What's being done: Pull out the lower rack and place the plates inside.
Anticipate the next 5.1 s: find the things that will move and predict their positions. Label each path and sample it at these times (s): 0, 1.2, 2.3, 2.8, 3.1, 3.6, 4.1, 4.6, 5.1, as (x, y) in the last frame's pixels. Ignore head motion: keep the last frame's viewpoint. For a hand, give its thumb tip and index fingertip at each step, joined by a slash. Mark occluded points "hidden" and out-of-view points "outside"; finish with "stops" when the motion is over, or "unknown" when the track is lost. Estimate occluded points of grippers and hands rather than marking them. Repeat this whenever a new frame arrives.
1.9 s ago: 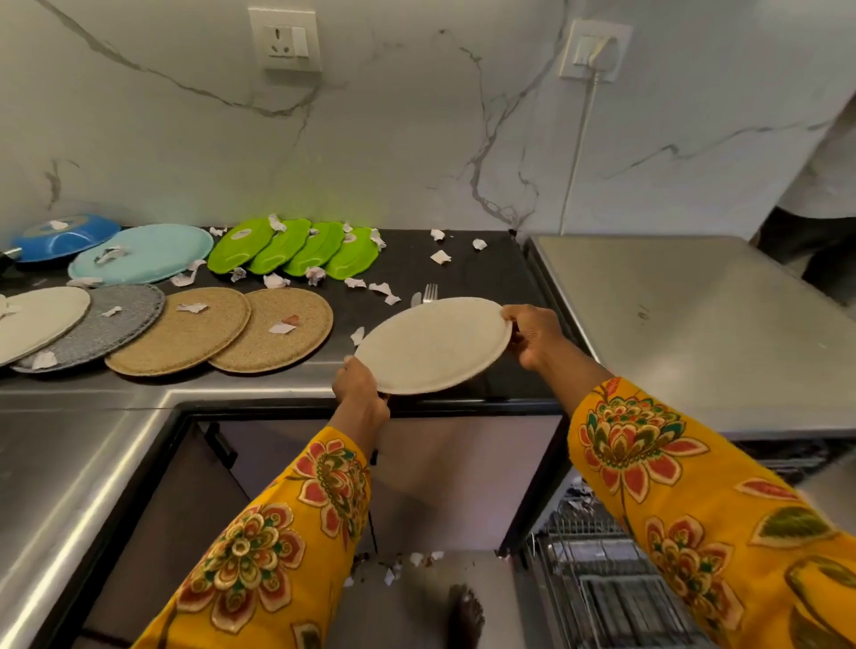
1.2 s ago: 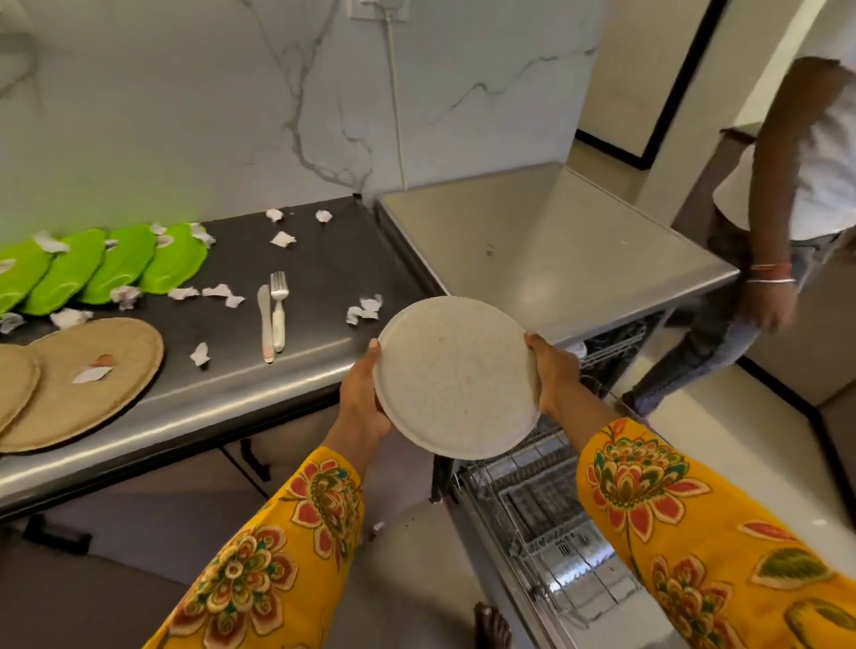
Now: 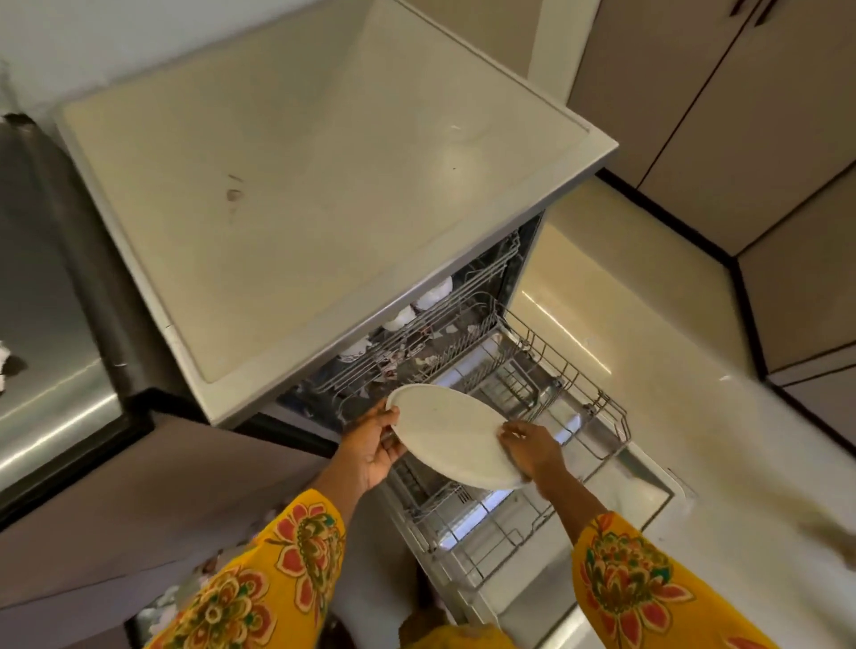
off-white round plate: (459, 435) (512, 327) (508, 310) (499, 319) (497, 317) (502, 316) (492, 321) stops
left hand: (403, 419)/(401, 403) (451, 361)/(459, 365) (432, 385)/(435, 387) (426, 390)/(429, 393) (425, 393)/(429, 396) (426, 388)/(432, 391) (378, 402)/(386, 399) (233, 486)/(251, 475) outside
right hand: (502, 431)/(501, 426) (527, 330)/(526, 317) (525, 307)/(530, 299) (511, 312)/(515, 303) (508, 326)/(507, 294) (523, 348)/(523, 333) (445, 409)/(437, 396) (297, 496)/(296, 487) outside

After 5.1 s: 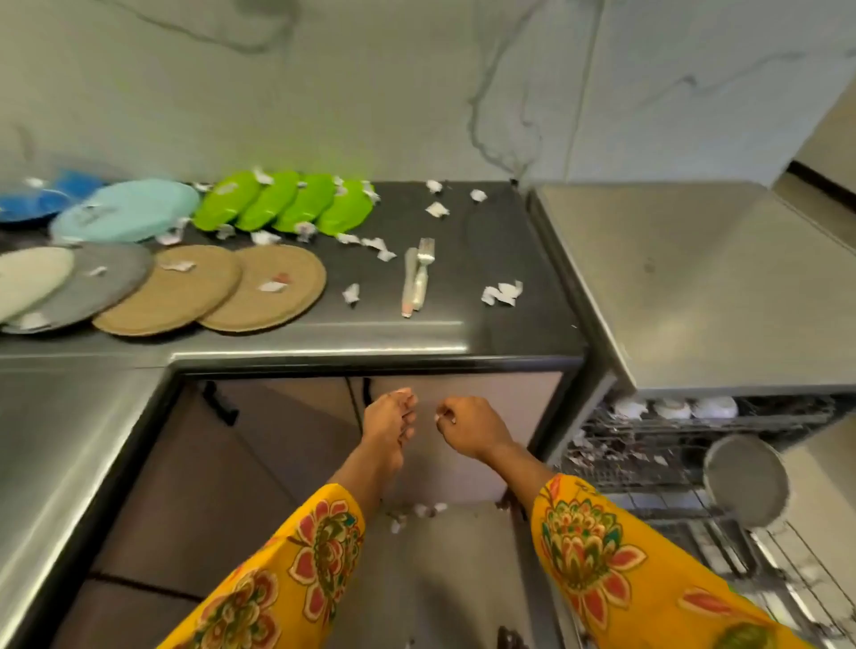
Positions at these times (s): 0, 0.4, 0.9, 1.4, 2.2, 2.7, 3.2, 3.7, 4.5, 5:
tan speckled plate: (267, 288) (267, 288) (267, 288) (271, 283) (295, 283) (336, 277) (437, 318) (558, 372) (714, 518) (752, 537)
left hand: (408, 395)/(415, 395) (294, 345)/(301, 345) (218, 307)/(224, 307) (219, 293)/(195, 320) (232, 304)/(230, 311) (266, 315)/(263, 306) (364, 341)/(370, 327) (478, 348)/(488, 354) (636, 467)/(648, 478) (703, 490)/(690, 480)
right hand: (439, 416)/(438, 419) (329, 356)/(331, 359) (305, 300)/(319, 294) (265, 289)/(302, 249) (345, 249)/(353, 251) (388, 238)/(393, 241) (514, 300)/(512, 296) (648, 380)/(642, 370) (794, 525)/(807, 539) (812, 581)/(799, 567)

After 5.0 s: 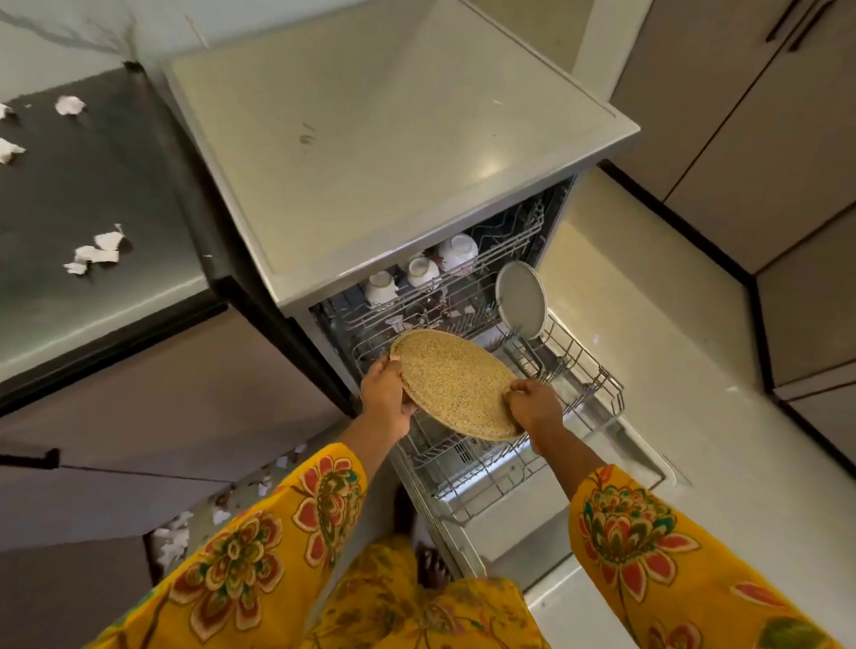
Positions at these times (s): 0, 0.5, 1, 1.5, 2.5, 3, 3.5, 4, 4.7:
tan speckled plate: (457, 384) (471, 332) (500, 308) (506, 296) (499, 302) stops
left hand: (402, 366)/(400, 358) (449, 310)/(446, 303) (478, 286)/(488, 286) (450, 319)/(456, 321) (438, 333)/(442, 335) (437, 336)/(441, 336) (434, 336)/(439, 336) (419, 343)/(427, 340) (212, 377)/(232, 371)
right hand: (507, 397)/(504, 386) (483, 341)/(489, 344) (523, 325)/(521, 314) (517, 298)/(518, 292) (506, 294)/(507, 288) (506, 301)/(506, 269) (521, 317)/(518, 295) (486, 343)/(488, 336) (259, 381)/(279, 384)

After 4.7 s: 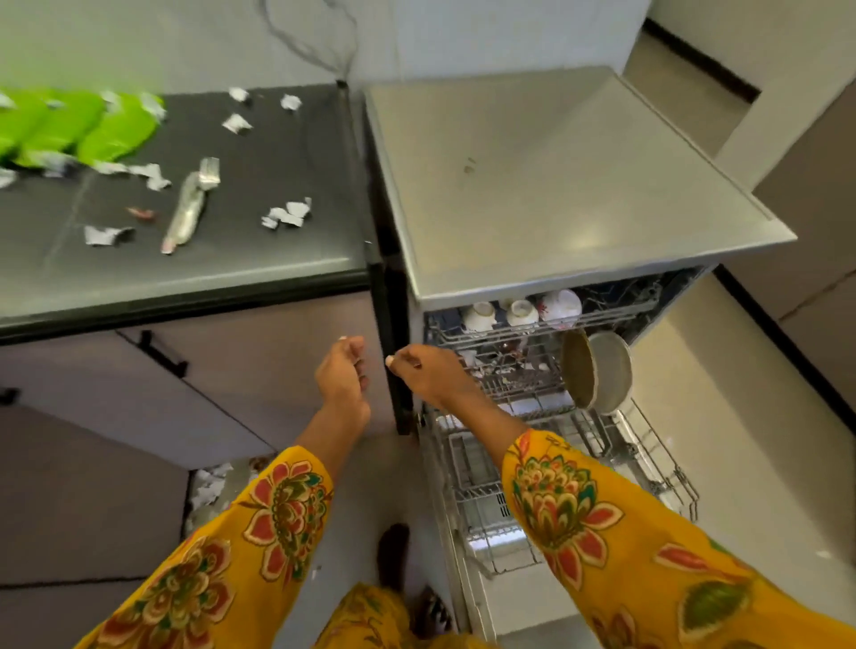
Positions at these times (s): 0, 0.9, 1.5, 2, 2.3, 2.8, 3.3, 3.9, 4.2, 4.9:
tan speckled plate: hidden outside outside outside outside outside (39, 206) (332, 252) (447, 294) (530, 386)
left hand: (348, 342)/(368, 343) outside outside outside outside outside (5, 248)/(20, 241) (262, 238)/(290, 245) (365, 269)/(384, 275) (446, 341)/(460, 347)
right hand: (387, 359)/(396, 368) outside outside outside outside outside (143, 162)/(125, 164) (419, 244)/(409, 228) (540, 283)/(528, 278) (621, 383)/(613, 382)

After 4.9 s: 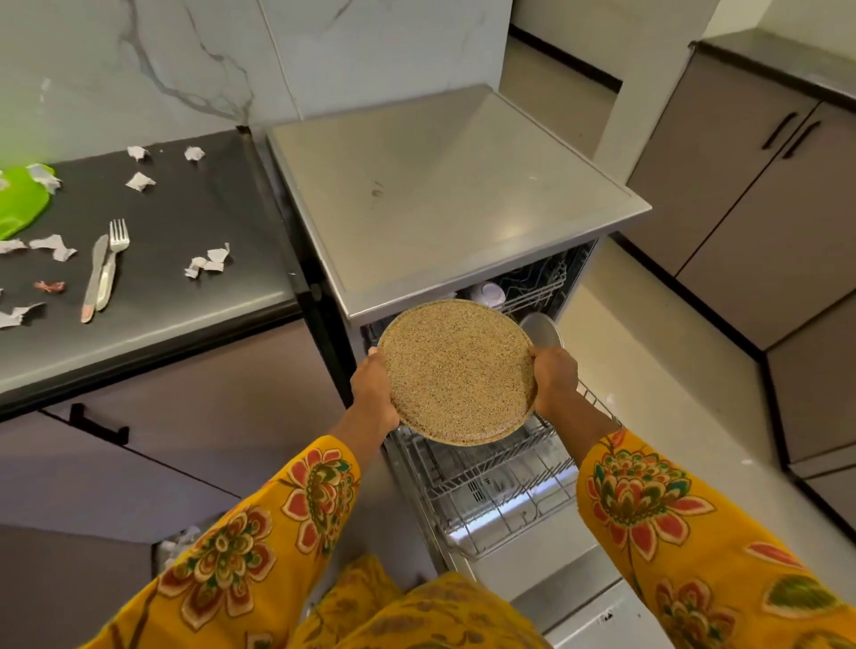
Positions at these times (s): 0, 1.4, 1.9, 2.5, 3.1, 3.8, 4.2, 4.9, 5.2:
tan speckled plate: (457, 372) (504, 358) (508, 348) (506, 353) (502, 354) stops
left hand: (379, 348)/(394, 352) (458, 361)/(464, 370) (450, 365)/(456, 363) (430, 386)/(436, 386) (428, 392)/(434, 392) (429, 387)/(435, 386) (431, 379)/(438, 380) (328, 378)/(339, 379) (195, 384)/(214, 385)
right hand: (533, 352)/(527, 352) (518, 391)/(519, 383) (517, 359)/(519, 351) (514, 356)/(517, 350) (512, 358)/(517, 346) (512, 374)/(515, 351) (504, 398)/(502, 371) (375, 403)/(377, 381) (256, 402)/(264, 372)

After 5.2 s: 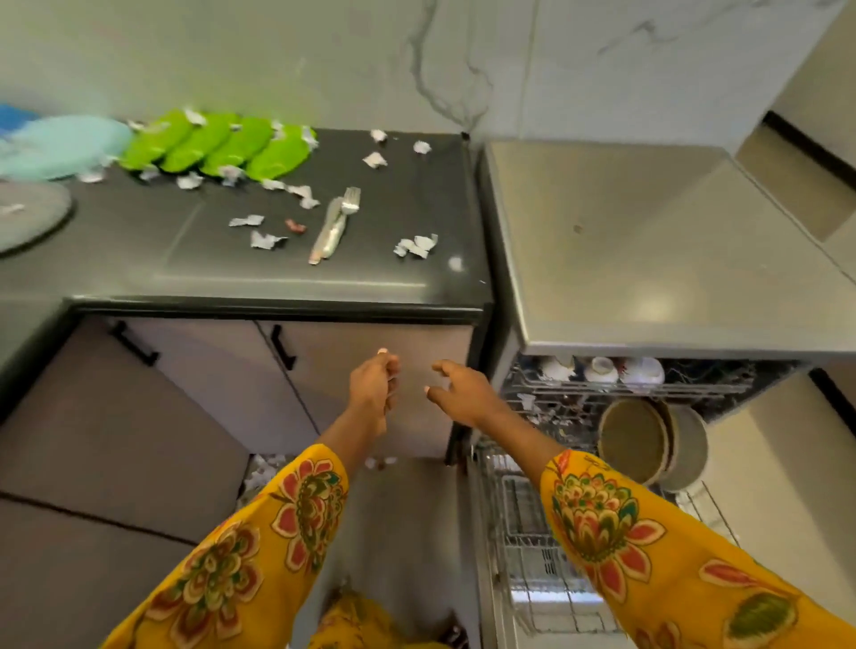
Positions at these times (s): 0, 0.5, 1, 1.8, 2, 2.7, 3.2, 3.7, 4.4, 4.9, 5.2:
grey speckled plate: (27, 215) (27, 215) (27, 215) (27, 215) (11, 225) (42, 234) (91, 209) (228, 230) (422, 296) (558, 381) (607, 443)
left hand: (386, 352)/(402, 360) (185, 303)/(205, 308) (22, 283)/(37, 289) outside outside outside outside (131, 264)/(140, 256) (348, 298)/(362, 303) (490, 355)/(500, 371) (546, 406)/(545, 420)
right hand: (424, 389)/(434, 363) (233, 327)/(247, 300) (93, 301)/(115, 279) (53, 234)/(74, 225) (41, 222)/(63, 199) (65, 186)/(84, 179) (111, 161)/(108, 156) (250, 187)/(245, 180) (491, 289)/(489, 271) (661, 398)/(653, 375) (728, 472)/(725, 459)

